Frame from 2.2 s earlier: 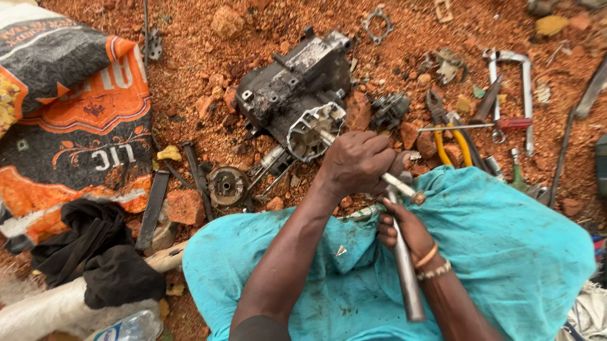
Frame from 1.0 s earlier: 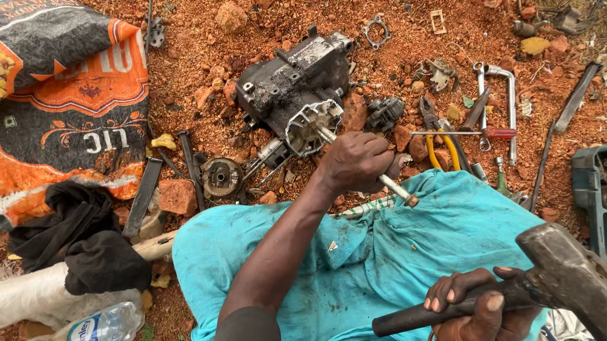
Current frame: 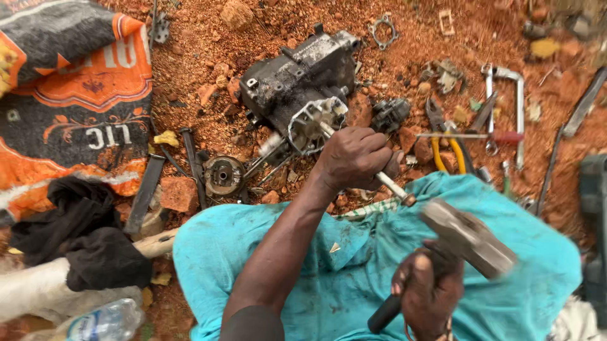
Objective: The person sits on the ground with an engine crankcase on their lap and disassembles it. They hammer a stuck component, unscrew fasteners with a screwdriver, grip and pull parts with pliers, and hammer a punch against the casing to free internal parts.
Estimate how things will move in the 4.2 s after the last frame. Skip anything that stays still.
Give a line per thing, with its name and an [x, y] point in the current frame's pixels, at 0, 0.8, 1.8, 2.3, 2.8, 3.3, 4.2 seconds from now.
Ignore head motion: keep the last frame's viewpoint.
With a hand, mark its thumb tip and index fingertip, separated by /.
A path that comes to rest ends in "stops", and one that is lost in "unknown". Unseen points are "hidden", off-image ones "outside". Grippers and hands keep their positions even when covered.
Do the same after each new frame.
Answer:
steel-handled sledge hammer: [432, 270] [507, 310] [509, 310] [502, 334] [513, 304] [517, 320] [424, 252]
long steel bolt punch: [368, 164] [370, 165] [371, 165] [372, 165] [375, 169] [373, 165] [371, 188]
left hand: [397, 153]/[374, 162] [401, 155]/[375, 164] [401, 156]/[375, 164] [403, 149]/[376, 161] [407, 160]/[381, 168] [404, 153]/[378, 162] [389, 198]/[382, 196]
right hand: [435, 266]/[441, 254] [542, 286]/[489, 293] [554, 289]/[505, 280] [516, 312]/[505, 293] [543, 296]/[518, 282] [555, 298]/[503, 314] [408, 215]/[407, 217]

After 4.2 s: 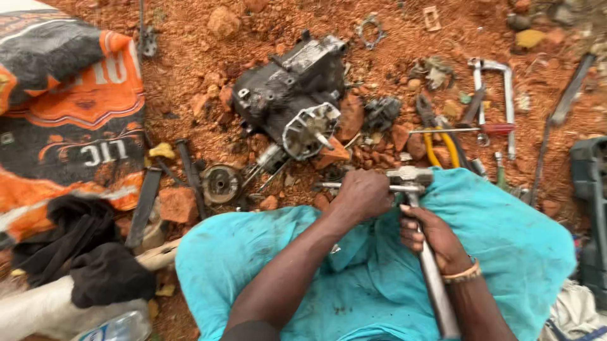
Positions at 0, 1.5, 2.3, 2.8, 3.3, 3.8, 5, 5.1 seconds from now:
steel-handled sledge hammer: [424, 246] [382, 242] stops
long steel bolt punch: [368, 187] [349, 191] stops
red-handled screwdriver: [465, 130] [380, 193] [382, 193] [394, 190] [396, 195] [396, 182] [419, 196] [433, 182]
left hand: [387, 195]/[379, 193] [363, 146]/[378, 156] [354, 146]/[365, 159] [350, 140]/[367, 161] [320, 145]/[342, 150] [333, 145]/[350, 152] [359, 155]/[385, 167] [381, 161]/[396, 173]
right hand: [406, 210]/[405, 212] [404, 237]/[404, 200] [411, 237]/[411, 208] [427, 221]/[423, 204] [440, 216]/[426, 210] [429, 222]/[428, 194] [448, 231]/[451, 210] [458, 218]/[463, 201]

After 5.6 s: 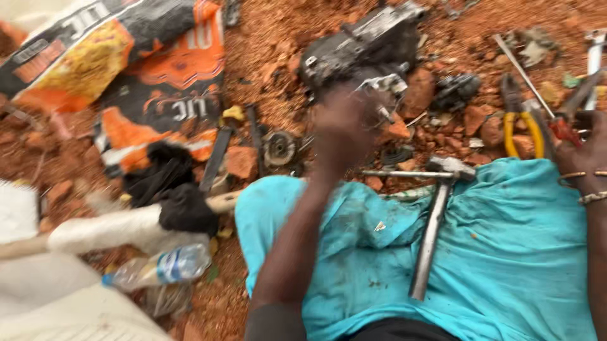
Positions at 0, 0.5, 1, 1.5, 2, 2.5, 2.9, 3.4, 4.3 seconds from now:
steel-handled sledge hammer: [433, 225] [432, 226] [466, 214] [473, 221] [497, 203] outside [542, 147] [543, 150] [513, 164]
flat dark steel chisel: [215, 161] [217, 153] [269, 79] [425, 119] [428, 110] [429, 99] [424, 101] [418, 105] [411, 116]
left hand: [373, 114]/[368, 104] [217, 153]/[207, 148] [274, 73]/[264, 59] [458, 119]/[451, 118] [458, 105]/[451, 100] [456, 94]/[463, 75] [454, 91]/[458, 73] [447, 96]/[446, 81] [437, 107]/[441, 95]
right hand: [552, 121]/[575, 106] [418, 205]/[446, 178] [437, 188]/[435, 188] [449, 199]/[437, 201] [481, 197]/[464, 195] outside/[594, 192] [543, 161]/[544, 157] [536, 167]/[540, 161] [506, 176]/[512, 165]

